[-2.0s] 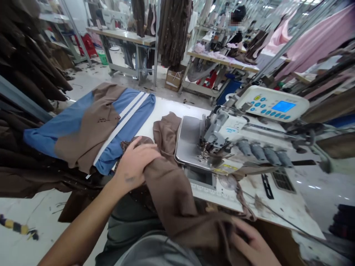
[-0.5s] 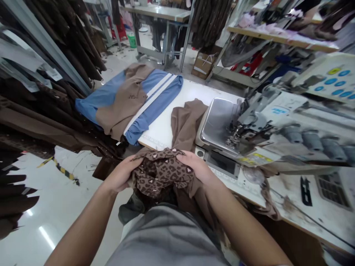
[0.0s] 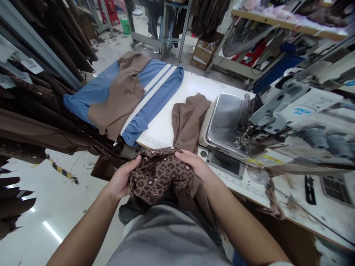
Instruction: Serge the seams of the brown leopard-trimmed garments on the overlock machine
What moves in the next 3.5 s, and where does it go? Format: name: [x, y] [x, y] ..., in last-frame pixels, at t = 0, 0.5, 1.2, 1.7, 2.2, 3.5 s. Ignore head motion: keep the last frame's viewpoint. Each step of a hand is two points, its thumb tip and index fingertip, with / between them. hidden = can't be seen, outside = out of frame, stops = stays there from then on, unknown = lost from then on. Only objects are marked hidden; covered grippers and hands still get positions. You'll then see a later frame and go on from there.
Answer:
brown leopard-trimmed garment: [164, 176] [155, 153] [172, 156] [211, 155] [222, 153] [222, 158]
left hand: [142, 157]/[152, 161] [132, 164]/[130, 161] [213, 181]/[212, 181] [209, 121]/[220, 110] [227, 138]/[236, 140] [243, 129]/[233, 129]
right hand: [171, 151]/[166, 155] [227, 169]/[219, 177] [218, 152]/[212, 159] [232, 170]/[219, 173] [235, 168]/[236, 165] [230, 170]/[223, 184]

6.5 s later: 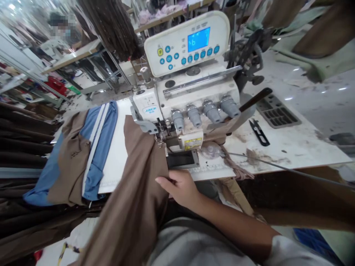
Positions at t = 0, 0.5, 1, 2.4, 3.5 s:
brown leopard-trimmed garment: [136, 192] [127, 187] [106, 168] [106, 168] [89, 170]
right hand: [156, 177]/[172, 189] [157, 183]/[174, 192] [164, 178]/[169, 183] [162, 179]/[178, 191] [161, 171]/[163, 172]

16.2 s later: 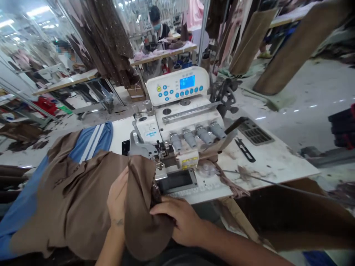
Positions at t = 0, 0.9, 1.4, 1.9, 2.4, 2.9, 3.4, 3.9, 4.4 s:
brown leopard-trimmed garment: [97, 203] [116, 207] [111, 212] [108, 211] [108, 208] [106, 206] [107, 209] [107, 208] [109, 204]
right hand: [161, 221]/[148, 214] [174, 210]/[157, 211] [174, 219]/[169, 214] [164, 212]/[165, 214] [165, 225]/[155, 214] [164, 222]/[162, 225] [160, 242]/[159, 239] [159, 244]/[160, 253] outside/[152, 232]

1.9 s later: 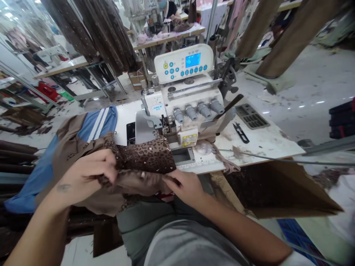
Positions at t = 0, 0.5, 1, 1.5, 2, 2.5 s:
left hand: [118, 176]/[111, 181] [101, 196]/[100, 203] [139, 195]/[145, 186] [153, 205]/[155, 207] [152, 203]/[153, 208] [150, 203]/[153, 203]
right hand: [165, 178]/[166, 179] [166, 185]/[158, 177] [165, 182]/[163, 186] [162, 195]/[161, 193] [160, 196]/[162, 202] [160, 212]/[155, 188]

